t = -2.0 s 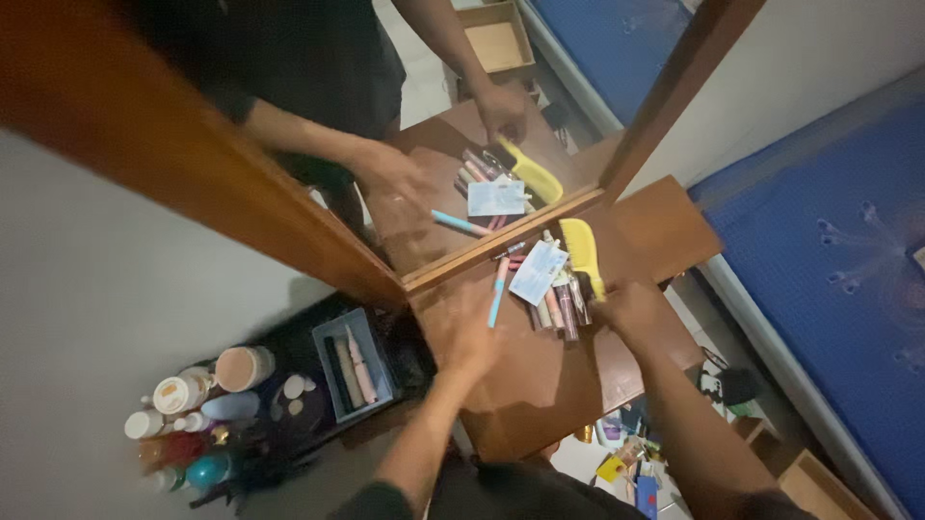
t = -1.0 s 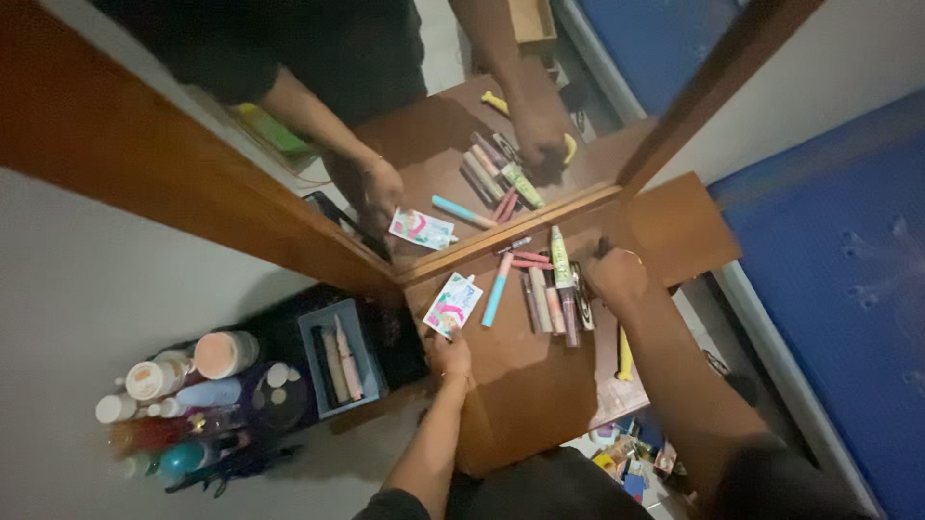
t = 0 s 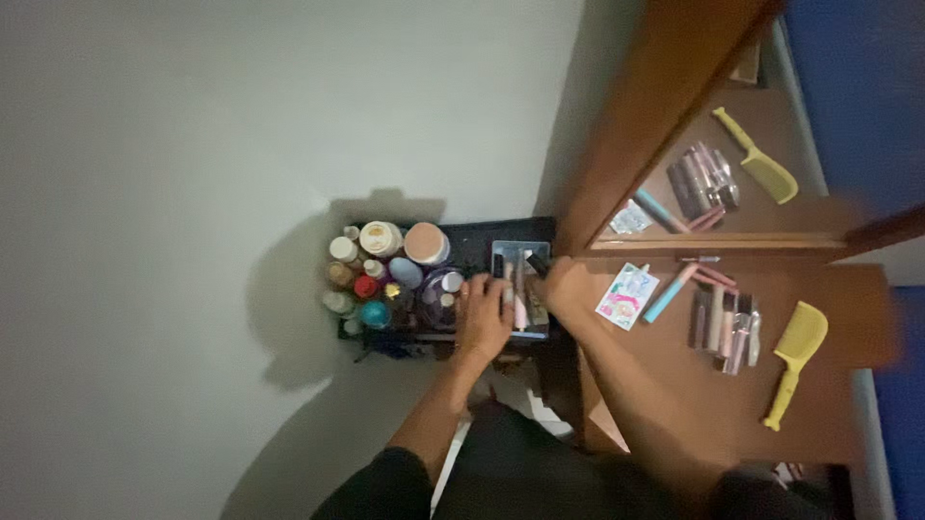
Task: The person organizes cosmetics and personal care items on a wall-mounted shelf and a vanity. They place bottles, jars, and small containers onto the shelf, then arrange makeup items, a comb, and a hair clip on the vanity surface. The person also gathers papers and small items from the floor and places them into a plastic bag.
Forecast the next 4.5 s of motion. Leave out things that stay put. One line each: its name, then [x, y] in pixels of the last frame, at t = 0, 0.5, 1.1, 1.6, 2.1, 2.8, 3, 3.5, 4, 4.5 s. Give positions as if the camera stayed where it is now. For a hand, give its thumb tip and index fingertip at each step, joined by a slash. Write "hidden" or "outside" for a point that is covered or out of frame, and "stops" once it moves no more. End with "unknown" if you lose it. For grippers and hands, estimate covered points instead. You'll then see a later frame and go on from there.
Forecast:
brown lip gloss with black cap: [538, 266] [550, 283] hidden hidden hidden hidden hidden hidden hidden hidden
beige concealer tube: [715, 318] [715, 318] [715, 318] [715, 318] [715, 318] [684, 297] [691, 298] [654, 304] [479, 308] [515, 317]
mauve lip gloss tube: [699, 318] [699, 318] [699, 318] [699, 318] [699, 318] [680, 321] [673, 322] [657, 324] [519, 313] hidden
left hand: [507, 303]/[506, 282] [525, 328]/[524, 284] [506, 286]/[510, 262] [602, 295]/[609, 269] [714, 334]/[704, 316] [690, 330]/[664, 317] [697, 330]/[671, 300] [646, 322]/[647, 301] [489, 318]/[485, 315] [528, 334]/[519, 312]
right hand: [529, 277]/[550, 275] [532, 293]/[544, 297] [548, 293]/[547, 261] [620, 302]/[623, 291] [739, 341]/[750, 338] [719, 340]/[736, 335] [719, 336]/[734, 331] [667, 314]/[666, 301] [520, 310]/[527, 277] [511, 315]/[521, 296]

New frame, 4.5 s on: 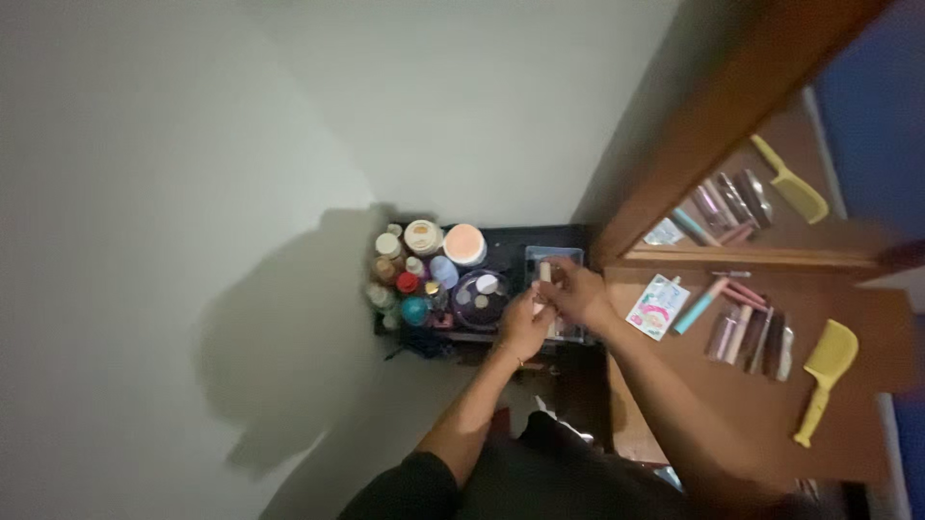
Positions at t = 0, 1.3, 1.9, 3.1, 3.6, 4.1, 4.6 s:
peach lip gloss tube: [737, 335] [737, 335] [737, 335] [685, 300] [565, 266] hidden hidden
shiny pink lip gloss tube: [721, 335] [721, 335] [721, 335] [670, 311] [551, 286] [566, 310] [566, 310]
left hand: [553, 305]/[544, 287] [531, 296]/[545, 260] [539, 287]/[546, 250] [669, 313]/[659, 307] [549, 290]/[547, 266] [558, 321]/[549, 259] [561, 307]/[563, 260]
right hand: [539, 285]/[547, 270] [543, 297]/[551, 286] [544, 282]/[546, 273] [675, 320]/[671, 313] [561, 291]/[574, 284] [651, 341]/[657, 322] [651, 311]/[658, 310]

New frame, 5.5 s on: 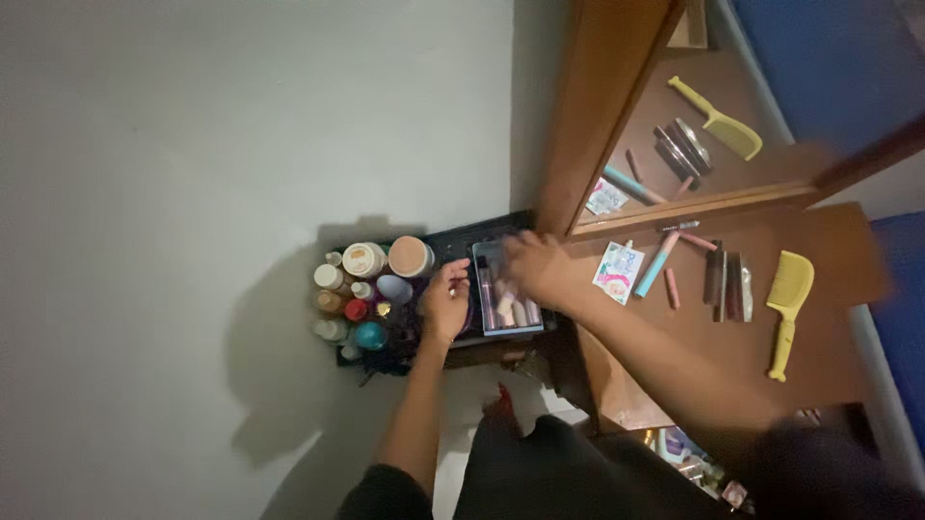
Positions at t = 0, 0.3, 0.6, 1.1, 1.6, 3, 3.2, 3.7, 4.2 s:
dark makeup pencils: [718, 282] [718, 282] [718, 282] [718, 282] [688, 246] [524, 296] [523, 304] hidden hidden
silver metal hair clip: [746, 292] [746, 292] [746, 292] [744, 235] [726, 245] [543, 273] [553, 273] [542, 289] [568, 321]
left hand: [465, 281]/[465, 262] [481, 297]/[461, 261] [492, 293]/[474, 249] [669, 272]/[674, 250] [693, 260]/[681, 250] [535, 306]/[508, 285] [530, 311]/[509, 282] [545, 359]/[520, 265] [558, 352]/[511, 265]
right hand: [516, 284]/[512, 281] [487, 279]/[462, 267] [492, 277]/[488, 256] [735, 254]/[736, 245] [705, 261]/[725, 259] [531, 289]/[547, 276] [538, 288]/[553, 280] [530, 315]/[553, 292] [551, 286]/[548, 296]

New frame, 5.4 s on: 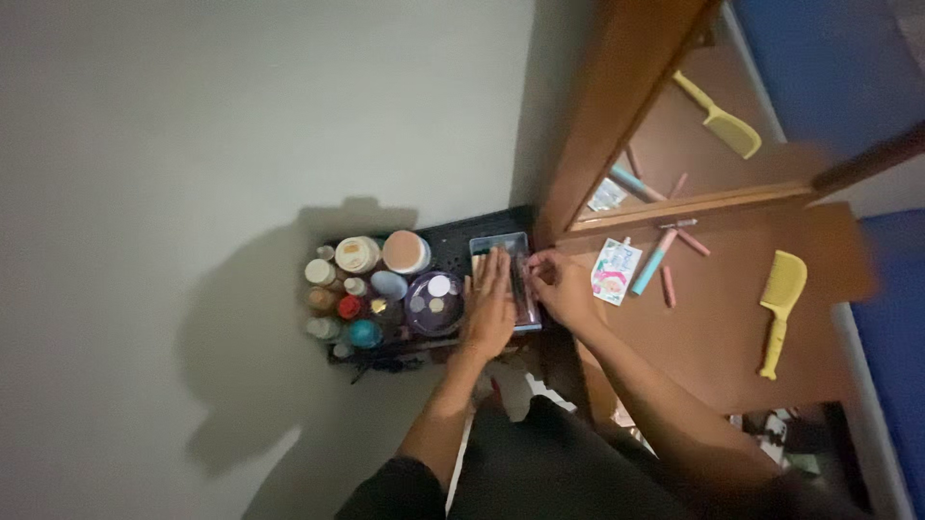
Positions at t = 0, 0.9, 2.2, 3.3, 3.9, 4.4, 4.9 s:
blue and pink mascara tube: [653, 261] [653, 261] [670, 241] [463, 270] [523, 273] [518, 283] [510, 257]
silver metal hair clip: [526, 282] [497, 273] stops
slim pink lip pencil: [668, 286] [654, 246] hidden [465, 246] [483, 220] stops
slim pink lip pencil: [694, 243] [694, 243] [717, 211] [466, 242] [483, 216] stops
left hand: [507, 297]/[502, 250] [494, 270]/[470, 242] [670, 264]/[648, 254] [476, 286]/[482, 286] [503, 272]/[498, 255] [491, 285]/[477, 249] [492, 279]/[467, 249]
right hand: [533, 279]/[535, 267] [631, 248]/[637, 240] [704, 215]/[705, 215] [515, 241]/[511, 231] [512, 248]/[520, 258] [505, 245]/[520, 225] [511, 260]/[530, 235]

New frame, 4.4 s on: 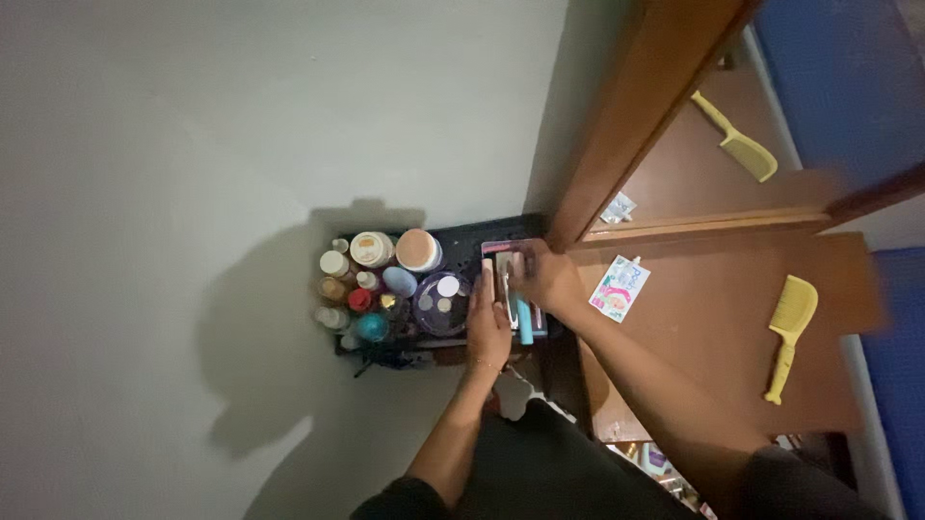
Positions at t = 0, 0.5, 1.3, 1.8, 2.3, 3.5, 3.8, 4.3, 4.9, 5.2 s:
yellow comb: [789, 329] [789, 329] [789, 329] [789, 329] [789, 329] [789, 329] [789, 329] [789, 329] [676, 287] [689, 292]
white and pink spouted sachet: [619, 287] [619, 287] [578, 266] [582, 275] [488, 293] [422, 238] [415, 231] [434, 231] hidden hidden
blue and pink mascara tube: [522, 303] [516, 277] [525, 380] stops
left hand: [496, 304]/[484, 268] [497, 297]/[474, 268] [520, 306]/[522, 273] [511, 302]/[511, 267] [463, 301]/[459, 289] [457, 312]/[459, 296] [461, 309]/[467, 293] [485, 310]/[491, 294] [623, 338]/[626, 321] [628, 342]/[631, 323]
right hand: [511, 266]/[526, 247] [517, 280]/[535, 256] [565, 262]/[589, 240] [567, 277]/[588, 263] [510, 270]/[506, 252] [440, 252]/[435, 225] [439, 246]/[423, 219] [445, 231]/[435, 216] [655, 310]/[669, 303] [678, 335]/[690, 329]

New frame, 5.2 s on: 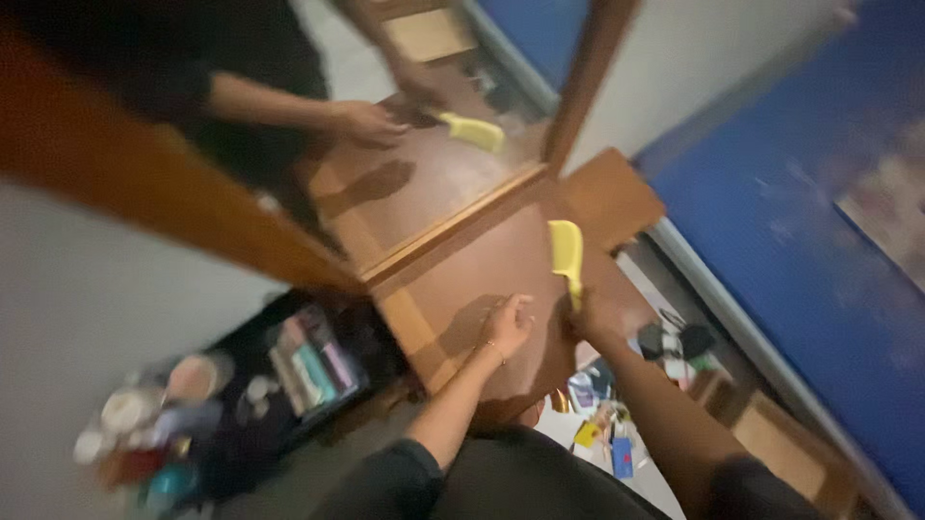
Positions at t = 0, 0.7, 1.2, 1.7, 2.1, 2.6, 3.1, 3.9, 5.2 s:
yellow comb: [568, 259] [221, 290] [199, 298] [167, 336] [251, 307] [295, 292] hidden hidden hidden
dark blue mesh pouch: hidden hidden hidden hidden hidden [653, 321] [653, 321] [654, 321] [669, 307]
left hand: [529, 321]/[528, 302] [264, 368]/[255, 354] [233, 379]/[221, 365] [259, 359]/[244, 343] [309, 347]/[305, 330] [630, 331]/[635, 323] [590, 365]/[582, 362] [585, 323]/[587, 321] [600, 383]/[599, 365]
right hand: [580, 301]/[590, 291] [325, 265]/[326, 257] [295, 276]/[269, 259] [265, 314]/[220, 306] [304, 299]/[285, 277] [634, 331]/[631, 319] [657, 381]/[652, 365] [616, 352]/[617, 349] [614, 405]/[615, 373]

